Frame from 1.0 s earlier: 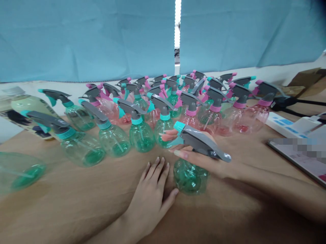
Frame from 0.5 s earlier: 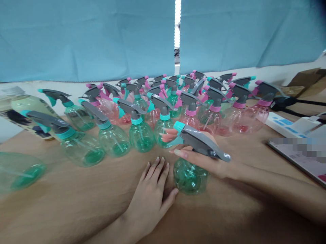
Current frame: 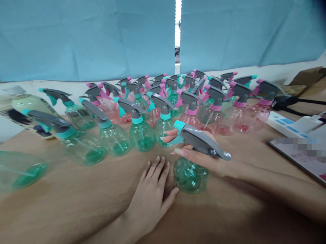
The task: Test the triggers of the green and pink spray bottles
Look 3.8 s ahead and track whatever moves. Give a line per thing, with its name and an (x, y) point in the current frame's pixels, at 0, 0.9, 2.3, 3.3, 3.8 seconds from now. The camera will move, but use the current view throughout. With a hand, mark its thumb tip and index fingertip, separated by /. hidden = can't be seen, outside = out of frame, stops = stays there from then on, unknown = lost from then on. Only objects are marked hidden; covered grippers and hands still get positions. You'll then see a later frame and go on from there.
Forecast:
right hand: (178, 154)/(167, 140) (176, 146)/(178, 152) (177, 155)/(166, 139) (178, 154)/(171, 138) (178, 154)/(172, 137)

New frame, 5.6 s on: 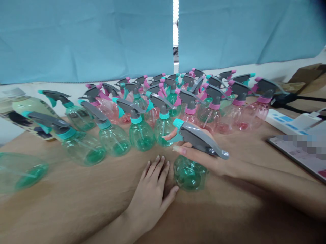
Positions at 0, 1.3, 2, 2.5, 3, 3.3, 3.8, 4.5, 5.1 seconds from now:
green spray bottle with grey trigger head: (192, 160) (192, 159) (193, 160) (193, 160) (192, 159) (192, 159) (193, 163) (173, 168) (104, 199)
left hand: (176, 186)/(170, 163) (175, 187)/(170, 164) (176, 186)/(171, 163) (175, 187)/(170, 164) (175, 186)/(171, 163) (175, 186)/(171, 163) (179, 192)/(174, 162) (178, 194)/(163, 161) (130, 207)/(104, 178)
right hand: (176, 151)/(174, 148) (177, 151)/(171, 139) (180, 150)/(176, 146) (178, 148)/(181, 149) (177, 151)/(177, 145) (176, 152)/(176, 139) (176, 152)/(174, 137) (156, 159)/(156, 138) (59, 194)/(69, 169)

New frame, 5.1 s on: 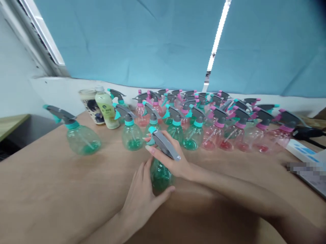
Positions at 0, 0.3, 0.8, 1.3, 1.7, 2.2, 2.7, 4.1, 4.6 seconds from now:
green spray bottle with grey trigger head: (162, 166) (136, 171) (106, 148) (109, 136) stops
green spray bottle with grey trigger head: (131, 131) (131, 131) (131, 131) (130, 134) (130, 140) (150, 163) (197, 177) (229, 158) (232, 157)
left hand: (168, 183)/(153, 156) (143, 185)/(128, 162) (111, 160)/(95, 147) (113, 147)/(99, 136) (113, 146)/(97, 134) (147, 177)/(137, 153) (209, 199)/(195, 161) (210, 193)/(208, 160) (207, 187)/(206, 161)
right hand: (148, 152)/(150, 140) (111, 166)/(115, 146) (119, 120)/(123, 116) (116, 114)/(126, 110) (117, 121)/(127, 117) (138, 143)/(144, 135) (226, 175)/(209, 163) (230, 138)/(225, 139) (233, 136)/(249, 144)

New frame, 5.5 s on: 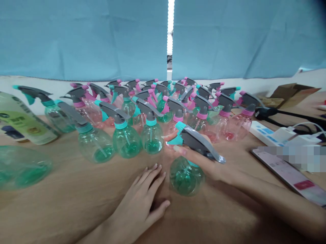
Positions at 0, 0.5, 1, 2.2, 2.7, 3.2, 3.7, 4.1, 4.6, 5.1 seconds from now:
right hand: (175, 151)/(168, 141) (175, 150)/(169, 145) (175, 150)/(171, 145) (181, 145)/(192, 154) (179, 149)/(173, 144) (179, 149)/(173, 144) (180, 150)/(174, 144) (179, 152)/(173, 146) (181, 154)/(173, 154) (181, 150)/(184, 154)

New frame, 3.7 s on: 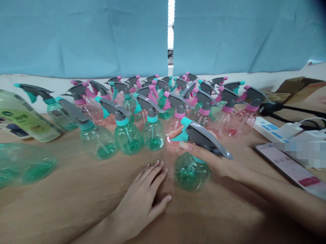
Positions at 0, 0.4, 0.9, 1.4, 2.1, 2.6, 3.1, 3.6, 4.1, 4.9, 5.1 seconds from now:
right hand: (181, 146)/(175, 140) (181, 148)/(174, 143) (183, 151)/(175, 150) (183, 146)/(186, 151) (182, 149)/(174, 144) (182, 149)/(184, 155) (182, 150)/(186, 154) (181, 149)/(190, 156) (182, 148)/(178, 150) (185, 145)/(196, 153) (183, 146)/(185, 151)

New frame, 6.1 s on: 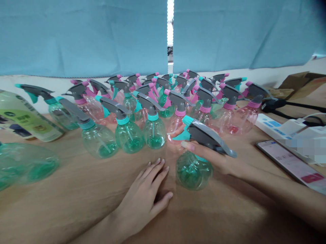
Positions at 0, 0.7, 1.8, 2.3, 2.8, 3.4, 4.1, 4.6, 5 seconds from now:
green spray bottle with grey trigger head: (196, 161) (196, 160) (196, 160) (196, 160) (196, 162) (112, 196) (32, 181) (44, 155) (30, 160)
green spray bottle with grey trigger head: (95, 134) (95, 134) (95, 134) (95, 134) (95, 134) (95, 134) (95, 134) (88, 143) (80, 152)
right hand: (183, 145)/(181, 140) (182, 144)/(197, 151) (186, 141)/(194, 148) (183, 146)/(179, 141) (183, 146)/(176, 138) (77, 182)/(87, 164) (9, 155)/(33, 135) (65, 115)/(73, 102) (56, 124)/(66, 111)

